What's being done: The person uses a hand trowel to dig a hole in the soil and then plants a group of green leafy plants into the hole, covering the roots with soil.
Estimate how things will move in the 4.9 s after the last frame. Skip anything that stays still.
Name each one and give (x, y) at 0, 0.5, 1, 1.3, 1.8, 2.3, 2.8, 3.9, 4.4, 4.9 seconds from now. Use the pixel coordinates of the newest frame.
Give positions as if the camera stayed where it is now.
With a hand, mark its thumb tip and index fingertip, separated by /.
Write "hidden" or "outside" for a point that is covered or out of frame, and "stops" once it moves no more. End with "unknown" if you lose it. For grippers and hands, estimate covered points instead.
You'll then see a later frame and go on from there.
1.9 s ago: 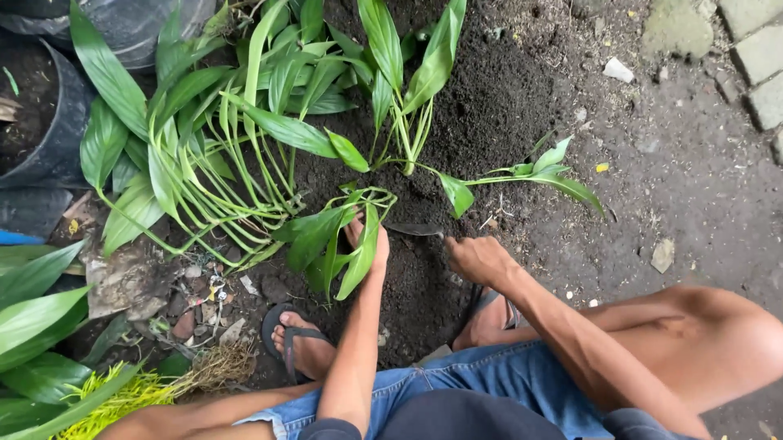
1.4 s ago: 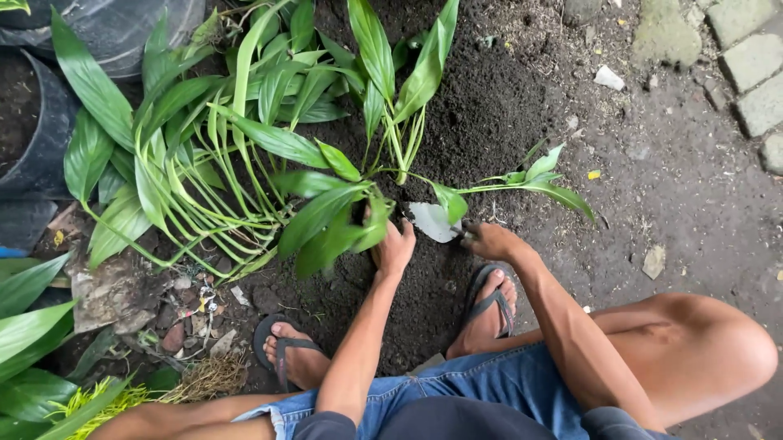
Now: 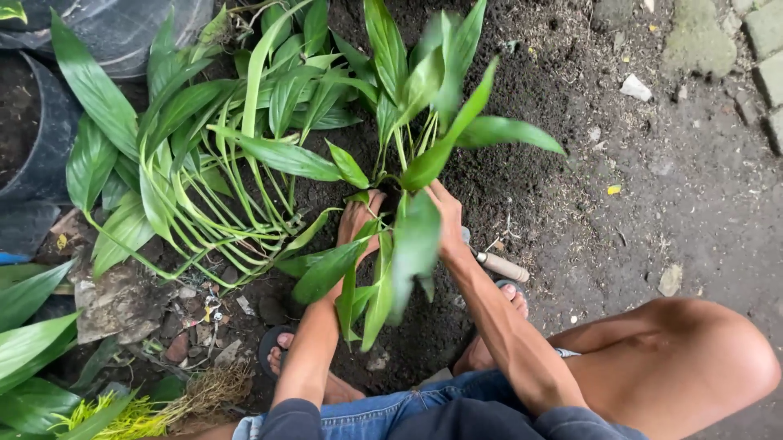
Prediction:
bunch of leafy green plants with roots: (401, 159) (404, 161) (398, 154) (384, 148) (393, 145) (398, 145) (391, 138) (388, 106) (374, 121) (363, 117)
left hand: (390, 230)/(385, 196) (407, 222)/(394, 208) (394, 206)/(353, 179) (390, 205)/(367, 179) (370, 198)/(372, 190) (389, 180)/(375, 180) (384, 182)/(366, 176) (380, 156)/(375, 153) (390, 175)/(347, 159) (355, 215)/(375, 199)
right hand: (407, 198)/(408, 186) (431, 187)/(439, 188) (403, 202)/(410, 175) (387, 180)/(403, 168) (396, 170)/(404, 175) (403, 174)/(410, 172) (398, 158)/(401, 177) (417, 155)/(421, 153) (421, 201)/(419, 183) (421, 176)/(419, 169)

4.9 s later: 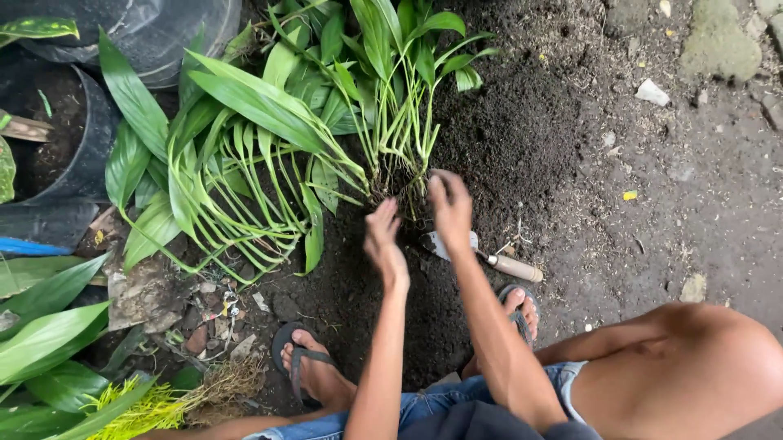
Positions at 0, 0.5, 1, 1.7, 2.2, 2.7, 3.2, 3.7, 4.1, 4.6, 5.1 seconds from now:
bunch of leafy green plants with roots: (373, 122) (373, 122) (373, 122) (375, 96) (393, 125) (391, 123) (449, 62) (471, 69) (496, 57) (567, 81) (605, 72)
left hand: (367, 214)/(387, 199) (439, 192)/(431, 164) (392, 228)/(366, 226) (383, 154)/(370, 155) (402, 188)/(391, 195) (431, 186)/(419, 160) (517, 163)/(476, 90) (473, 193)/(454, 121) (491, 196)/(384, 81) (390, 156)/(437, 145) (377, 172)/(410, 150)
right hand: (432, 178)/(430, 172) (464, 184)/(453, 143) (445, 164)/(455, 158) (387, 157)/(391, 143) (400, 177)/(406, 171) (427, 186)/(431, 142) (436, 221)/(472, 134) (420, 190)/(409, 104) (430, 143)/(460, 100) (439, 157)/(470, 120) (484, 125)/(517, 94)

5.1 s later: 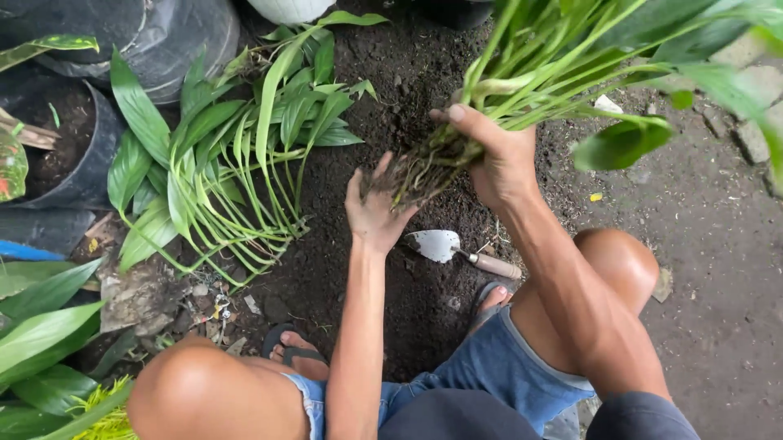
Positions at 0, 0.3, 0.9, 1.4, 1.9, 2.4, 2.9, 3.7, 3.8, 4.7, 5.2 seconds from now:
hand trowel with wooden handle: (460, 252) (460, 252) (460, 252) (460, 252) (460, 252) (460, 252) (460, 252) (460, 252) (460, 252) (429, 273) (460, 190)
bunch of leafy green plants with roots: (538, 73) (556, 61) (555, 58) (528, 95) (93, 190) outside (80, 377) stops
left hand: (359, 170)/(389, 152) (369, 165)/(402, 151) (352, 153)/(413, 138) (375, 171)/(417, 165) outside outside outside (412, 210)/(402, 214) (416, 248)/(385, 230) (350, 228)/(342, 217) (348, 252)/(332, 233)
right hand: (442, 114)/(468, 90) (445, 112)/(476, 91) (483, 148)/(484, 112) (486, 211)/(474, 172) (53, 327)/outside outside (148, 419)/(135, 356) (471, 214)/(467, 205) (483, 242)/(482, 228) (459, 292)/(454, 274) (469, 225)/(485, 226)

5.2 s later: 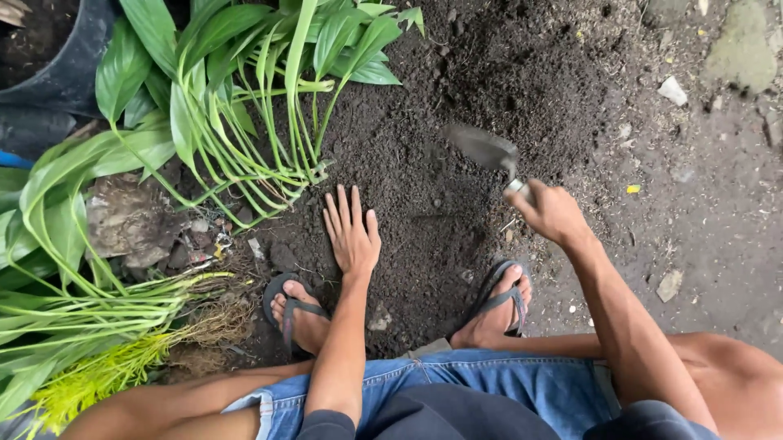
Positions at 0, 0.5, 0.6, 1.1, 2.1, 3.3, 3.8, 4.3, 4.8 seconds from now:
hand trowel with wooden handle: (504, 161) (445, 198) (440, 213) (435, 157) (436, 208) (378, 207) (393, 198) (396, 181) (423, 202)
left hand: (369, 211)/(355, 186) (365, 201)/(349, 178) (355, 204)/(334, 183) (353, 208)/(330, 189) (385, 204)/(372, 183) (324, 192)/(300, 188) (326, 186)/(302, 187) (332, 208)/(316, 193) (355, 202)/(345, 181)
right hand: (507, 202)/(520, 205) (452, 235)/(465, 233) (455, 238)/(470, 237) (454, 194)/(473, 192) (440, 220)/(424, 250) (381, 234)/(375, 252) (399, 226)/(403, 211) (414, 215)/(410, 201) (445, 225)/(444, 214)

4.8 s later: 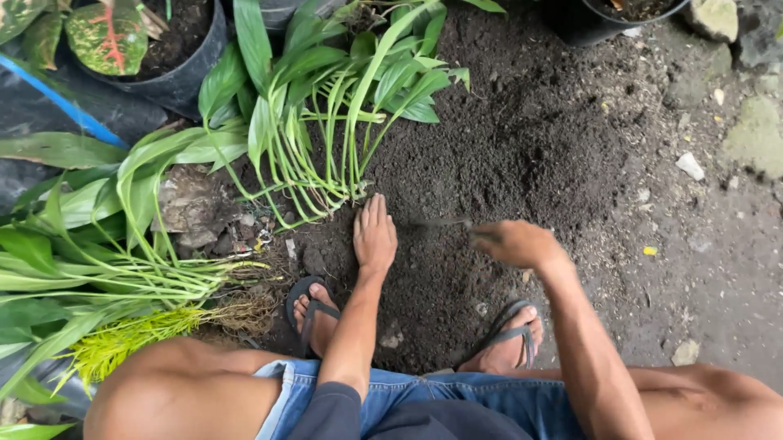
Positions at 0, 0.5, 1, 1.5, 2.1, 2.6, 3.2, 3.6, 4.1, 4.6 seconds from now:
hand trowel with wooden handle: (453, 224) (461, 204) (428, 212) (414, 207) (418, 202) (418, 207) (434, 179) (416, 206) (421, 205) (426, 212)
left hand: (389, 219)/(383, 200) (393, 212)/(388, 191) (385, 233)/(382, 221) (374, 211)/(349, 203) (372, 214)/(353, 204) (374, 205)/(356, 201) (373, 207)/(360, 201) (376, 218)/(363, 205) (385, 222)/(369, 206) (378, 214)/(358, 203)
right hand: (472, 243)/(472, 235) (469, 227)/(469, 216) (442, 237)/(441, 223) (448, 222)/(455, 232) (438, 227)/(443, 231) (436, 227)/(445, 231) (449, 198)/(448, 189) (437, 226)/(440, 223) (443, 225)/(450, 224) (433, 243)/(434, 228)

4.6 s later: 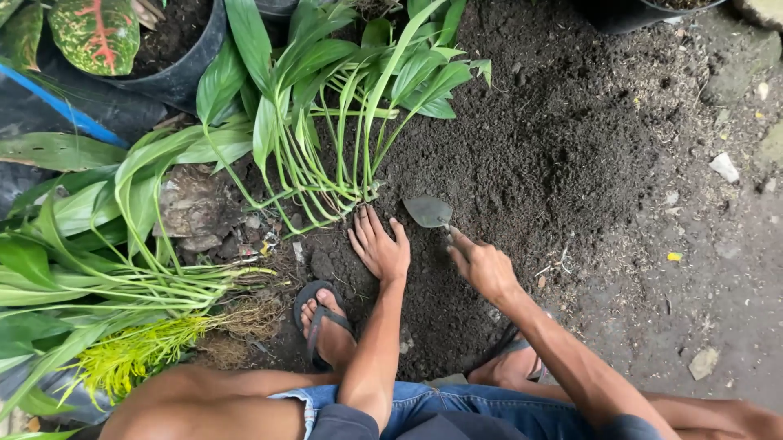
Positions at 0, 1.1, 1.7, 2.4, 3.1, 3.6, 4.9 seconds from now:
hand trowel with wooden handle: (442, 221) (439, 181) (442, 192) (463, 173) (473, 196) stops
clump of leafy plants with long curved stems: (318, 119) (332, 118) (330, 119) (332, 120) (324, 120) (334, 107) (431, 113)
left hand: (391, 221)/(370, 208) (383, 216)/(361, 192) (389, 202)/(359, 174) (394, 196)/(364, 172) (364, 222)/(352, 214) (358, 224)/(350, 217) (365, 203)/(358, 171)
right hand: (449, 255)/(449, 237) (452, 195)/(453, 199) (449, 220)/(457, 214) (477, 194)/(483, 193) (367, 211)/(379, 172) (371, 207)/(378, 181) (398, 189)/(413, 176)

